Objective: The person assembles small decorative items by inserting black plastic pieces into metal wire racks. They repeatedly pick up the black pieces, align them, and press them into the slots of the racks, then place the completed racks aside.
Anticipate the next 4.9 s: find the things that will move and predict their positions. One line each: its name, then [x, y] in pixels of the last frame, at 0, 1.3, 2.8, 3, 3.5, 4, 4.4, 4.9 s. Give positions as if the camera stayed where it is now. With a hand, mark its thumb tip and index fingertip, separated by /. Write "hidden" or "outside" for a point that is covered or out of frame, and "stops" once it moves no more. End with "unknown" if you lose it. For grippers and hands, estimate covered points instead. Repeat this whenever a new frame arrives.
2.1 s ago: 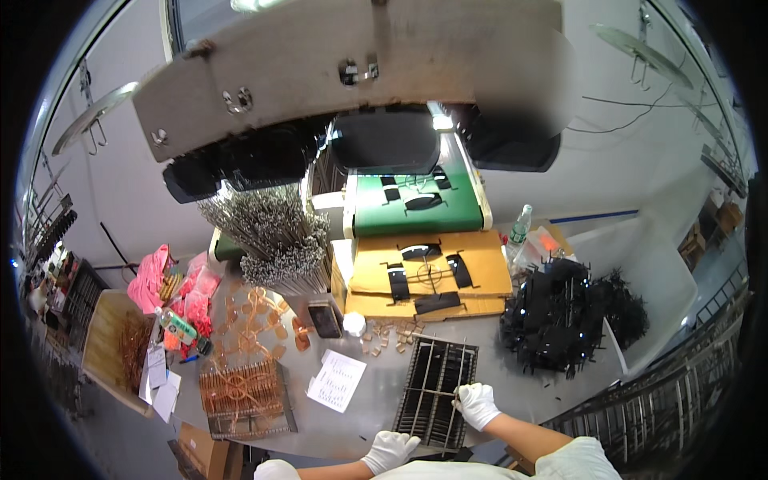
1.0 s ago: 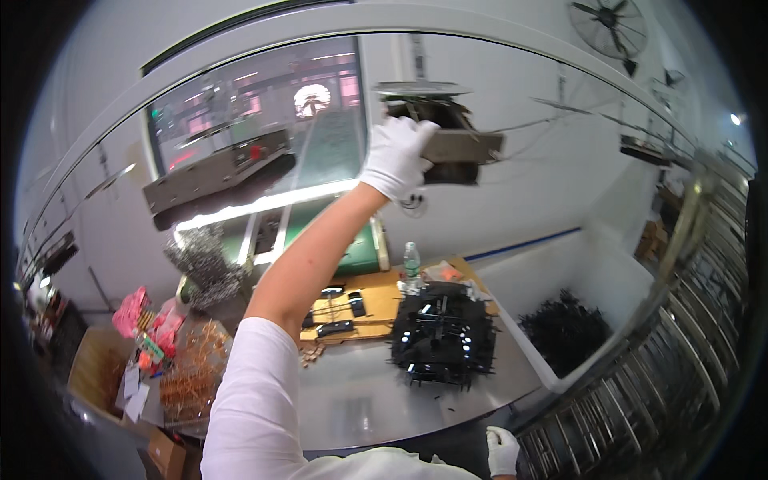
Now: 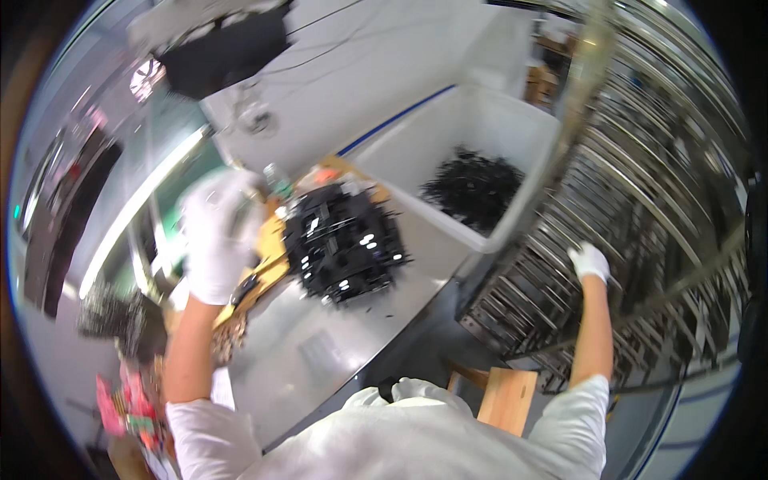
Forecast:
black ring-shaped lens sprue: hidden [236, 278] [165, 440] [171, 431] [165, 445] [183, 435] [171, 447] [201, 434]
black visor lens: hidden hidden [251, 389] [245, 393] [228, 406] stops
black visor lens: hidden hidden [157, 413] [160, 407] [253, 382] [240, 393] [229, 402] [229, 402]
black visor lens: hidden hidden [122, 431] [125, 421] [125, 418] [143, 413] [222, 384] [217, 400]
black visor lens: hidden hidden outside [179, 468] [154, 472] [171, 451] [149, 443] [178, 424]
left hand: [254, 215]/[253, 182] [295, 407]/[280, 378] [170, 441]/[152, 424] [181, 431]/[166, 410] [162, 452]/[162, 426] [178, 429]/[194, 419] [161, 443]/[196, 437] [191, 416]/[226, 425]
right hand: [567, 256]/[581, 251] [267, 305]/[251, 285] [253, 404]/[254, 384] [235, 413]/[206, 379] [252, 384]/[258, 385] [227, 407]/[207, 375] [240, 379]/[253, 388] [238, 403]/[224, 370]

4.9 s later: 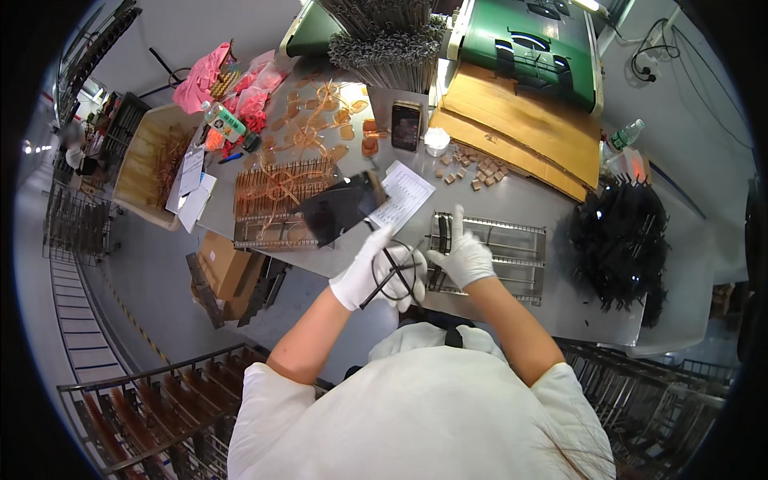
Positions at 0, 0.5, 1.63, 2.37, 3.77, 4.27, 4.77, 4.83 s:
black visor lens: [343, 206] [475, 240] hidden hidden hidden hidden hidden hidden
bunch of amber lens sprues: [282, 192] [282, 192] [274, 177] [334, 99] [166, 177] [163, 179] [153, 153] [170, 138]
left hand: [388, 223]/[423, 277] [168, 219]/[185, 203] [185, 205]/[196, 201] [201, 225]/[210, 222] [197, 160]/[205, 134] [200, 162]/[207, 133] [220, 142]/[196, 116] [228, 135]/[205, 110]
right hand: [432, 244]/[460, 203] [477, 237]/[462, 272] [308, 198]/[304, 191] [358, 99]/[358, 90] [216, 193]/[209, 176] [220, 196]/[209, 177] [205, 249]/[188, 205] [209, 232]/[202, 197]

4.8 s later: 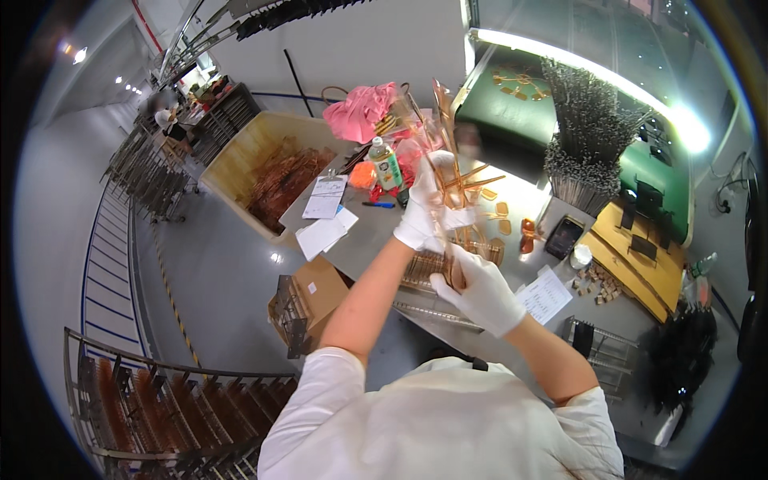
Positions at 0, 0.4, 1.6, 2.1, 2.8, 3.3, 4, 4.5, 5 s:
bunch of amber lens sprues: [446, 186] [455, 211] [409, 222] [156, 181] hidden hidden hidden hidden hidden
stack of amber lenses: [456, 272] [565, 244] hidden [499, 294] [436, 316] [399, 319] [380, 307] [396, 308] [394, 303]
left hand: [473, 206]/[452, 167] [430, 234]/[449, 194] [383, 191]/[402, 196] [170, 180]/[156, 178] [451, 323]/[455, 319] [399, 345]/[415, 329] [363, 320]/[370, 316] [357, 305]/[359, 297] [408, 316]/[421, 293]
right hand: [431, 297]/[431, 257] [560, 226]/[540, 219] [470, 261]/[468, 258] [482, 309]/[478, 298] [450, 363]/[454, 302] [396, 359]/[389, 325] [380, 320]/[381, 295] [406, 334]/[405, 291] [469, 231]/[476, 231]

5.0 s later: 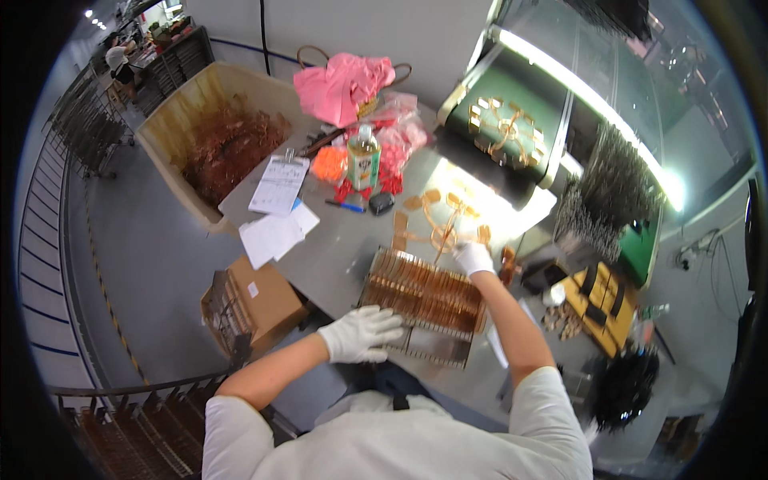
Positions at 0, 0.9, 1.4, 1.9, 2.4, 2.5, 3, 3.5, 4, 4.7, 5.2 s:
bunch of amber lens sprues: [445, 234] [459, 205] [497, 145] [490, 150] [477, 196] [454, 223] [449, 313] [480, 305] [496, 277] [460, 284] [493, 269]
left hand: [385, 356]/[399, 331] [327, 290]/[326, 280] [332, 289]/[333, 282] [330, 291]/[332, 283] [372, 261]/[374, 240] [407, 264]/[403, 218] [422, 335]/[443, 236] [493, 353]/[505, 261] [483, 306]/[501, 218] [496, 274]/[497, 245] [490, 305]/[512, 249]
right hand: [447, 252]/[453, 252] [461, 218]/[468, 214] [506, 153]/[512, 151] [491, 160]/[500, 157] [475, 227]/[485, 220] [456, 260]/[468, 250] [453, 365]/[473, 345] [485, 345]/[492, 331] [527, 399]/[538, 384] [492, 372]/[495, 368] [624, 335]/[565, 291]

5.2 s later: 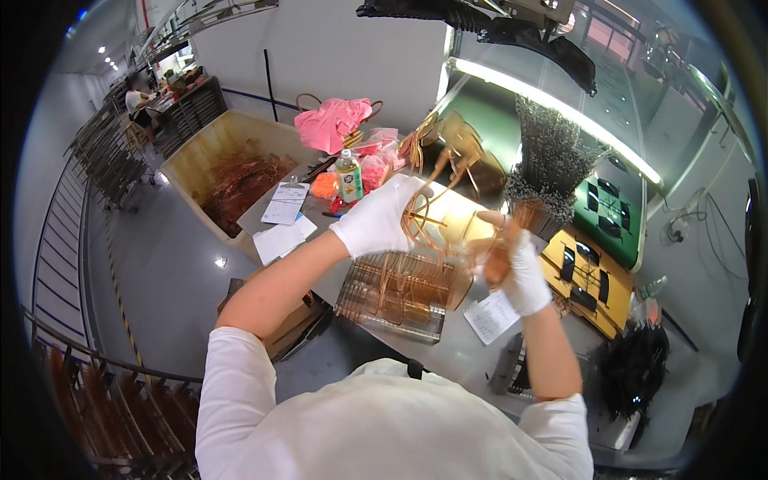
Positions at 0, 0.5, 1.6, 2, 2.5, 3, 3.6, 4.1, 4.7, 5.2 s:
bunch of amber lens sprues: [422, 214] [412, 207] [380, 281] [233, 147] hidden hidden hidden hidden hidden hidden
stack of amber lenses: [506, 246] [467, 253] [455, 267] [483, 242] [427, 314] [403, 325] [373, 311] [373, 313] [376, 325] [382, 322]
left hand: [422, 238]/[427, 192] [397, 225]/[408, 191] [377, 294]/[387, 292] [239, 169]/[249, 152] [433, 331]/[439, 320] [411, 352]/[420, 342] [325, 320]/[330, 312] [329, 312]/[335, 306] [377, 325]/[395, 302] [410, 333]/[429, 309]
right hand: [524, 230]/[479, 220] [488, 265]/[431, 238] [450, 289]/[434, 288] [466, 254]/[470, 240] [406, 344]/[439, 298] [398, 373]/[393, 334] [361, 334]/[368, 313] [364, 344]/[367, 315] [394, 354]/[389, 319] [557, 320]/[563, 309]

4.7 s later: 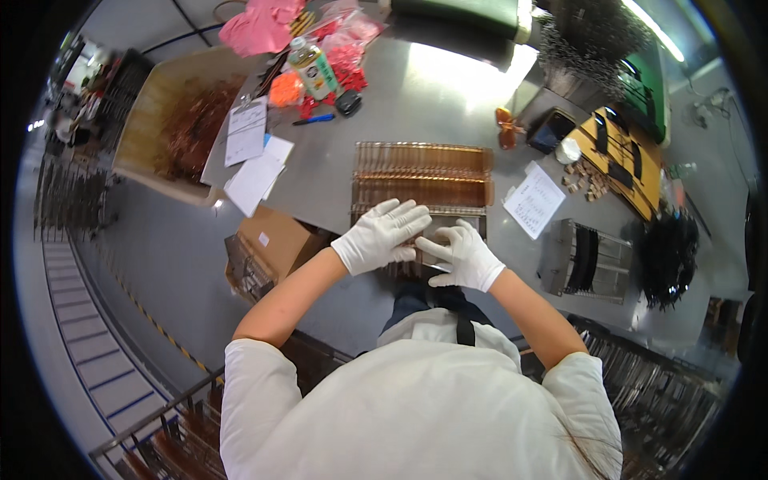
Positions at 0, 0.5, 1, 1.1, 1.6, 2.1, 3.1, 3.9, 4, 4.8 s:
black ring-shaped lens sprue: [619, 149] [619, 149] [632, 167] [647, 184] [707, 266] [746, 292] [736, 288] [633, 294] [631, 297] [639, 301]
black visor lens: hidden hidden hidden hidden hidden hidden [727, 317] [579, 240] [572, 244] [589, 261]
black visor lens: hidden hidden hidden hidden hidden hidden hidden [631, 242] [627, 243] [616, 251]
stack of amber lenses: [408, 254] [414, 249] [421, 243] [421, 243] [421, 243] [421, 243] hidden hidden hidden hidden
left hand: [410, 254]/[424, 219] [455, 258]/[472, 223] [551, 288]/[559, 268] [571, 282]/[574, 256] [708, 259]/[707, 200] unknown
right hand: [437, 279]/[422, 240] [603, 204]/[608, 191] [618, 197]/[619, 175] [635, 218]/[637, 197] [682, 278]/[694, 266] [701, 318]/[713, 312] [704, 302]/[722, 283] [582, 257]/[570, 246] [573, 260]/[564, 247] [617, 257]/[604, 243]

